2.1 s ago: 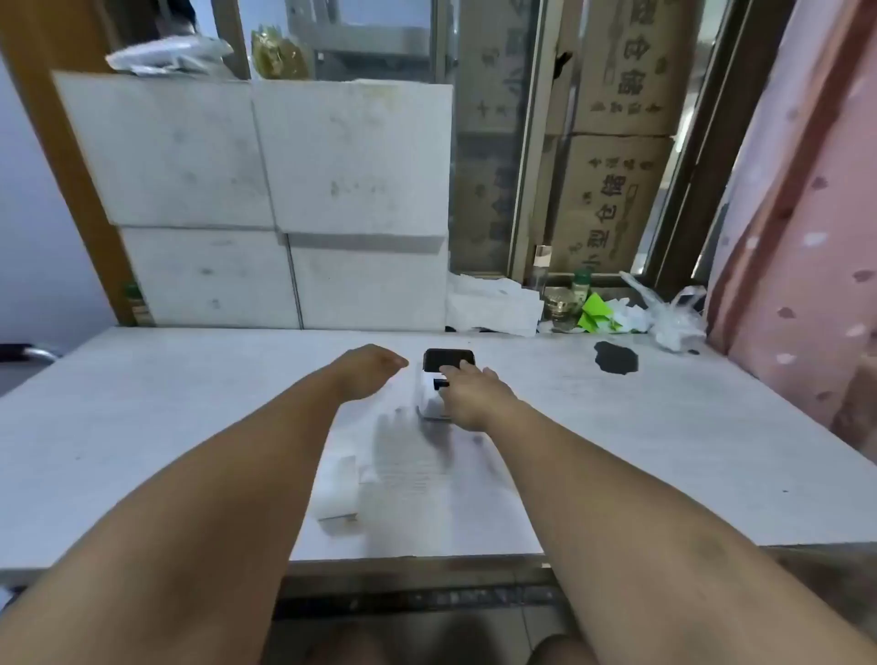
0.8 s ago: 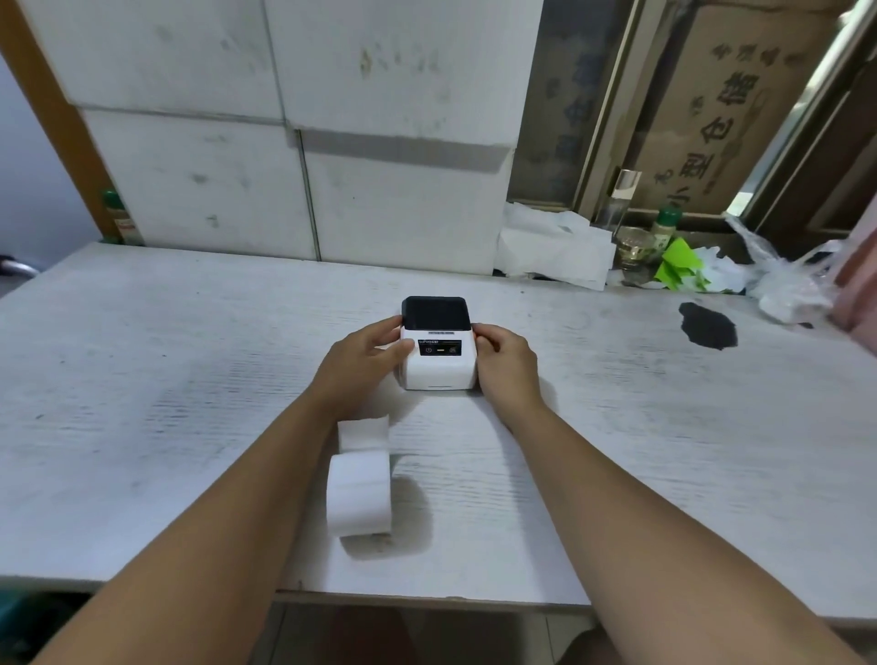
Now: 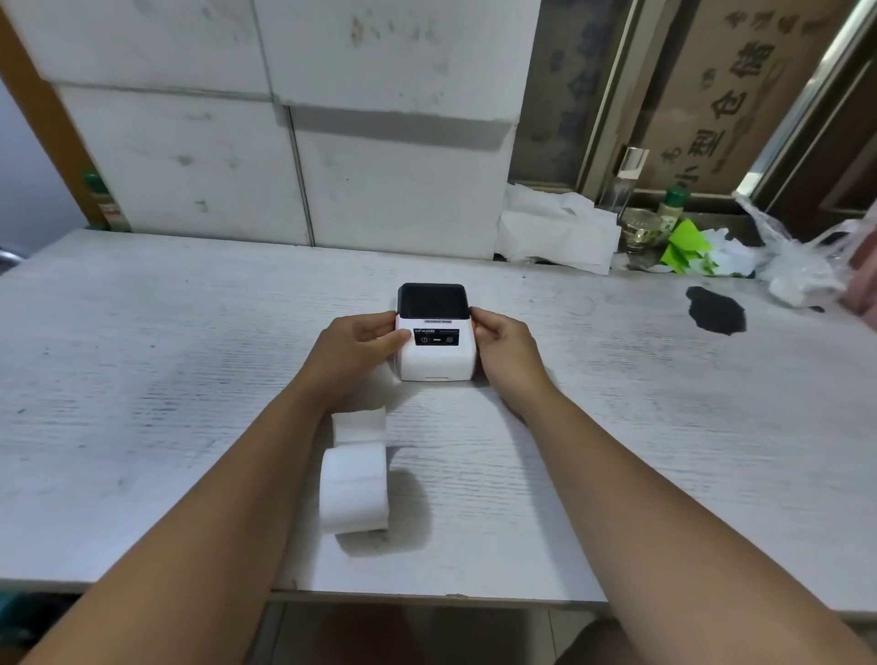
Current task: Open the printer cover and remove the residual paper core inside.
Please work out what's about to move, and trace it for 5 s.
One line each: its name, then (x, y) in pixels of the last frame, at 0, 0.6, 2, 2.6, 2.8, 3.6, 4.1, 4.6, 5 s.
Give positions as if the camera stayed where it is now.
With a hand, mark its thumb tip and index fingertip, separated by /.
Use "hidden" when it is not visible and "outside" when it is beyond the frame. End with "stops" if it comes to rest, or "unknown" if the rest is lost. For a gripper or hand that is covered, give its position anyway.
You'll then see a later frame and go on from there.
white label printer with black lid: (436, 335) (436, 336) (450, 351) (444, 358) (444, 360) (444, 366) stops
left hand: (406, 333)/(420, 322) (407, 337)/(403, 317) (416, 338)/(418, 304) (423, 345)/(422, 300) (437, 351)/(426, 298) (434, 354)/(438, 340) (435, 354)/(430, 348) stops
right hand: (474, 327)/(453, 310) (473, 333)/(449, 320) (487, 327)/(480, 301) (482, 336)/(466, 300) (485, 339)/(462, 307) (443, 343)/(436, 338) (442, 344)/(433, 350) (437, 347)/(429, 348) (428, 347)/(460, 346)

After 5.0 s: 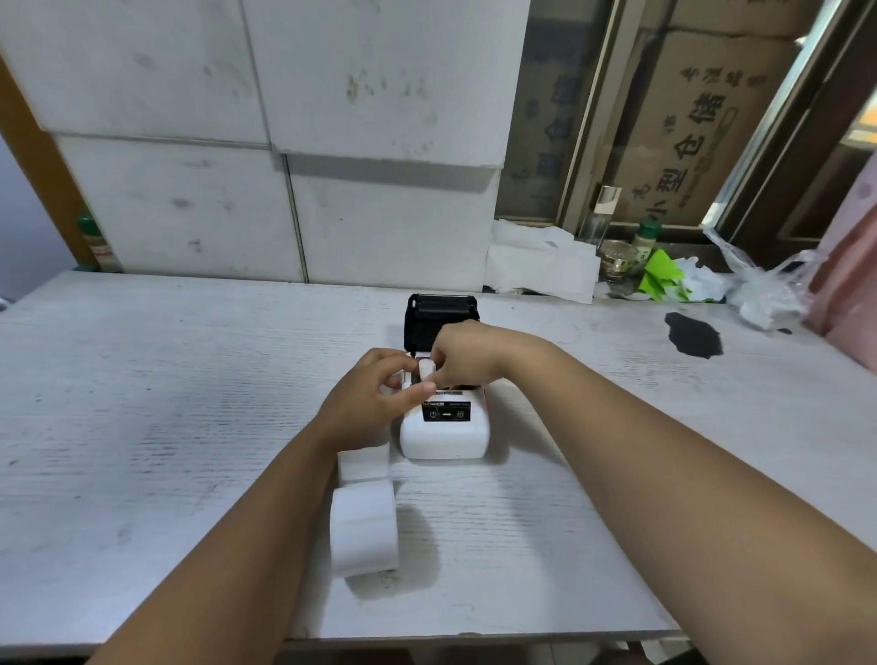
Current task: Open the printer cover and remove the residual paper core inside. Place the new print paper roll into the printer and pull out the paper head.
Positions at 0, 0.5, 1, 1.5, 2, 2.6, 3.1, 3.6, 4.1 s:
white label printer with black lid: (444, 402) (443, 391) (443, 391) (443, 392) (447, 389) (445, 389) (446, 352) (476, 396) (476, 396)
white label paper roll: (363, 527) (363, 527) (363, 527) (363, 527) (363, 525) (370, 525) (417, 396) (511, 344) (494, 351)
small white paper core: (428, 369) (464, 328) (514, 368) (512, 378) (516, 381) (516, 381) (516, 381) hidden hidden
left hand: (436, 387)/(427, 381) (435, 387)/(431, 384) (433, 386)/(431, 385) (434, 387)/(432, 384) (437, 386)/(433, 381) (437, 387)/(435, 378) (395, 347)/(410, 349) (446, 361)/(438, 353) (511, 352)/(496, 329)
right hand: (427, 381)/(458, 379) (452, 340)/(456, 344) (520, 370)/(518, 369) (537, 368)/(533, 339) (320, 547)/(331, 481) (374, 558)/(328, 478) (396, 434)/(399, 383) (484, 349)/(517, 313) (483, 378)/(494, 317)

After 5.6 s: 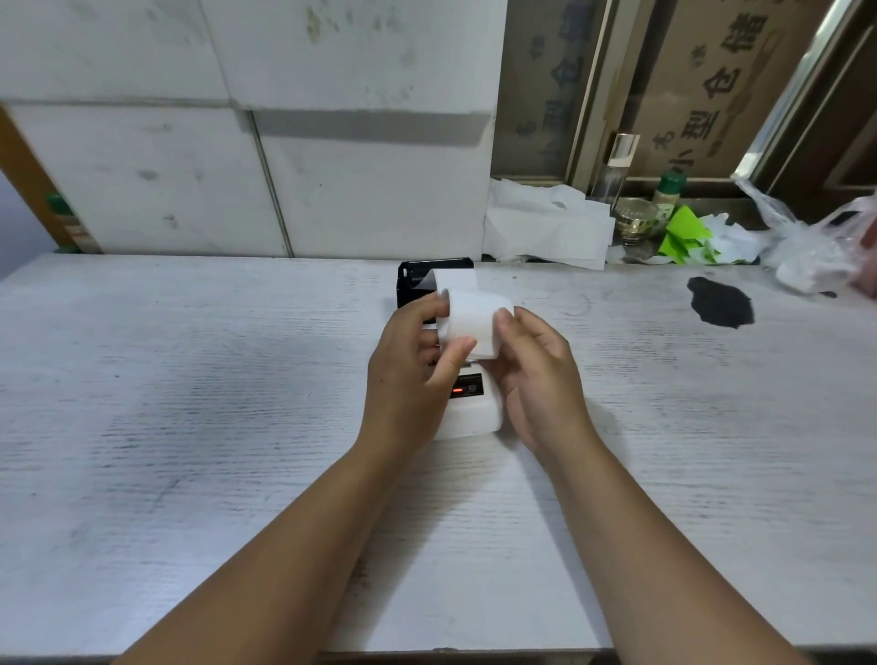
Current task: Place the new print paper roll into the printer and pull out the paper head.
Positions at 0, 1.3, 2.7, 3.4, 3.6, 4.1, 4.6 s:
white label paper roll: (474, 325) (464, 320) (480, 317) (470, 338) (477, 344) (463, 339) (456, 330)
left hand: (470, 335)/(460, 301) (465, 350)/(433, 281) (486, 340)/(462, 295) (457, 347)/(469, 302) (461, 358)/(481, 305) (451, 339)/(469, 311) (448, 348)/(457, 296)
right hand: (494, 312)/(471, 315) (500, 301)/(467, 309) (484, 323)/(488, 278) (469, 339)/(472, 307) (469, 338)/(469, 299) (474, 329)/(457, 303) (492, 315)/(474, 306)

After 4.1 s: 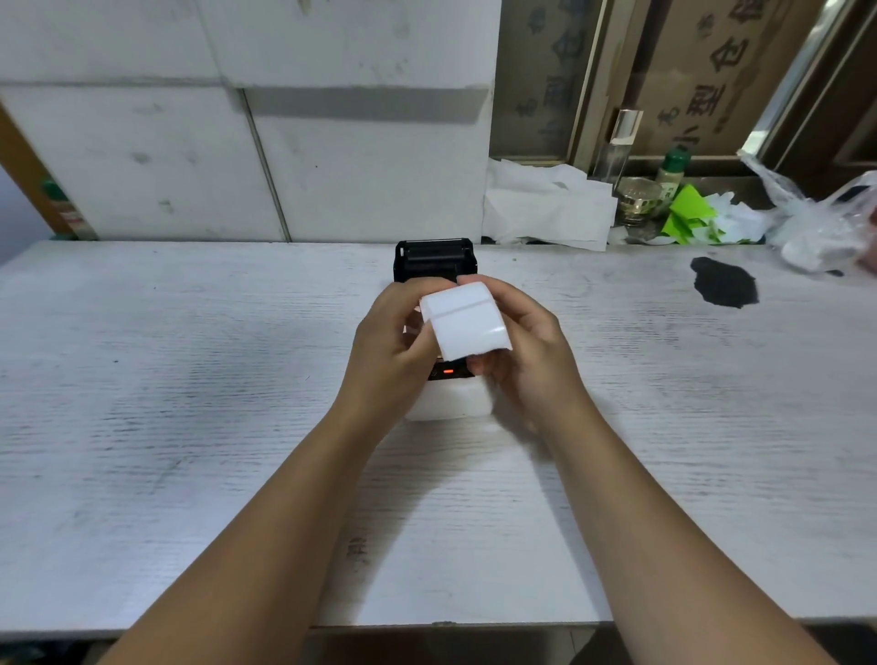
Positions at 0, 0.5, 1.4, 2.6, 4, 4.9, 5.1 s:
white label printer with black lid: (447, 366) (447, 366) (438, 356) (450, 358) (462, 362) (467, 358) (468, 357)
white label paper roll: (460, 318) (454, 310) (432, 305) (446, 327) (458, 335) stops
left hand: (448, 319)/(466, 289) (446, 328)/(454, 275) (426, 308)/(435, 281) (450, 321)/(451, 313) (454, 330)/(455, 306) (426, 333)/(448, 295) (413, 337)/(446, 297)
right hand: (471, 308)/(454, 282) (490, 294)/(472, 286) (413, 356)/(419, 340) (425, 390)/(473, 333) (496, 338)/(480, 322) (498, 331)/(470, 292) (492, 326)/(465, 300)

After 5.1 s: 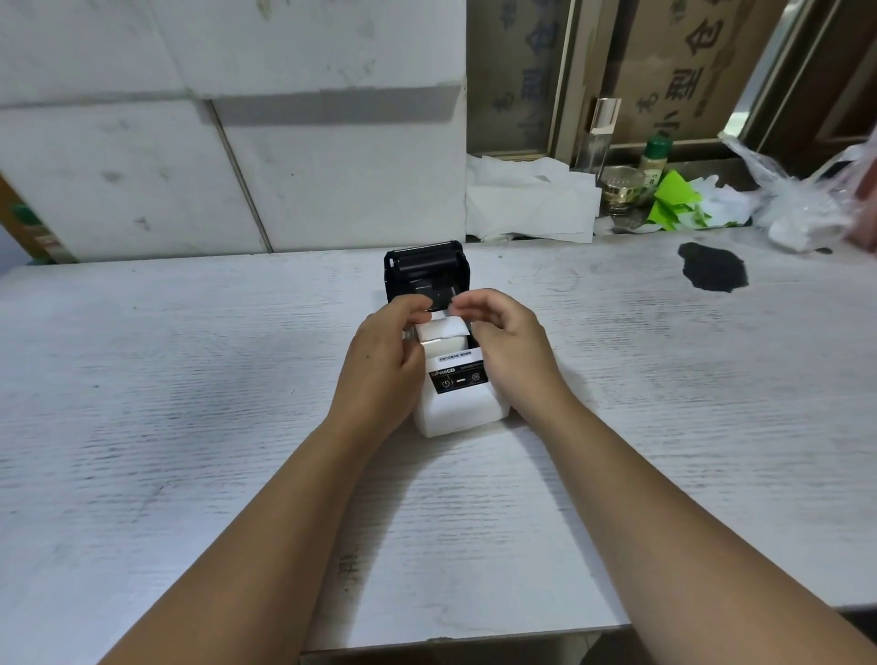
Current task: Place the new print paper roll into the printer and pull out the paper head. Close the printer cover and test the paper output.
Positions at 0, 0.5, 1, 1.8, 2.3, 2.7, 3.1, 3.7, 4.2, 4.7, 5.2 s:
white label printer with black lid: (452, 361) (451, 360) (449, 359) (456, 367) (464, 372) (465, 375) (466, 374) stops
white label paper roll: (443, 335) (440, 334) (439, 334) (438, 340) (456, 347) (455, 357) (459, 359) hidden hidden hidden hidden
left hand: (398, 343)/(428, 300) (407, 330)/(405, 280) (427, 328)/(368, 261) (460, 336)/(405, 255) (474, 367)/(441, 262) (479, 367)/(460, 306) (479, 368)/(460, 313) (487, 394)/(476, 305) stops
right hand: (478, 327)/(448, 302) (475, 319)/(464, 289) (476, 298)/(479, 271) (450, 336)/(445, 332) (472, 347)/(465, 342) (478, 353)/(479, 353) (482, 359)/(486, 363) (483, 346)/(482, 351) (480, 342)/(479, 350) stops

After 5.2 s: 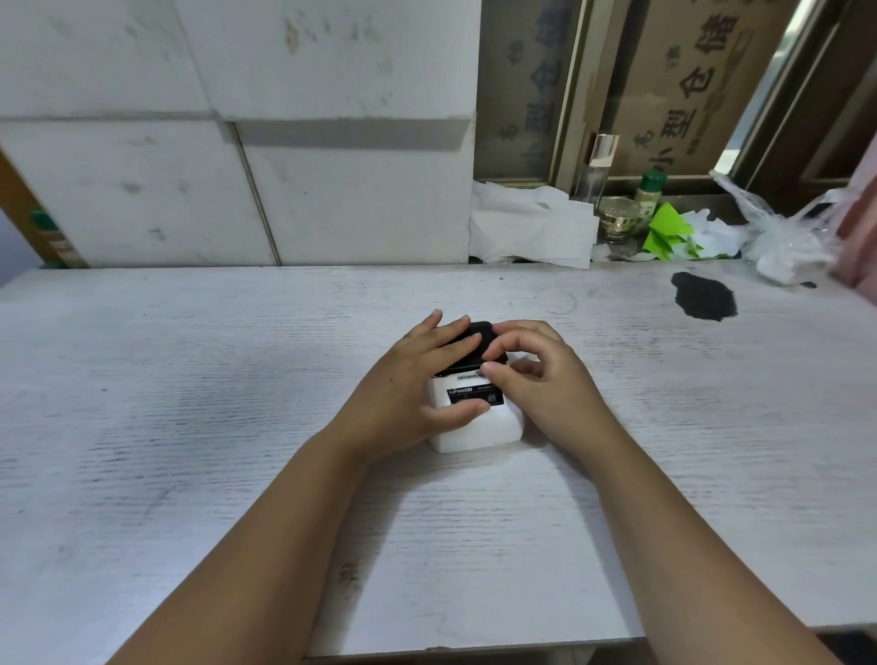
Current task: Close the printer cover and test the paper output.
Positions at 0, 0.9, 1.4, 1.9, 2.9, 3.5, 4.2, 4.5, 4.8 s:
white label printer with black lid: (473, 387) (474, 388) (473, 388) (476, 384) (471, 360) stops
left hand: (486, 406)/(480, 327) (486, 401)/(482, 323) (485, 397)/(479, 326) (494, 406)/(460, 319) (461, 357)/(447, 295) (465, 362)/(443, 302) (466, 362)/(442, 302) (468, 365)/(447, 305) (469, 366)/(457, 308)
right hand: (480, 365)/(483, 362) (489, 350)/(487, 357) (490, 350)/(487, 356) (488, 362)/(487, 351) (498, 366)/(493, 310) (492, 366)/(493, 309) (493, 364)/(494, 309) (492, 365)/(486, 307) (490, 364)/(489, 320)

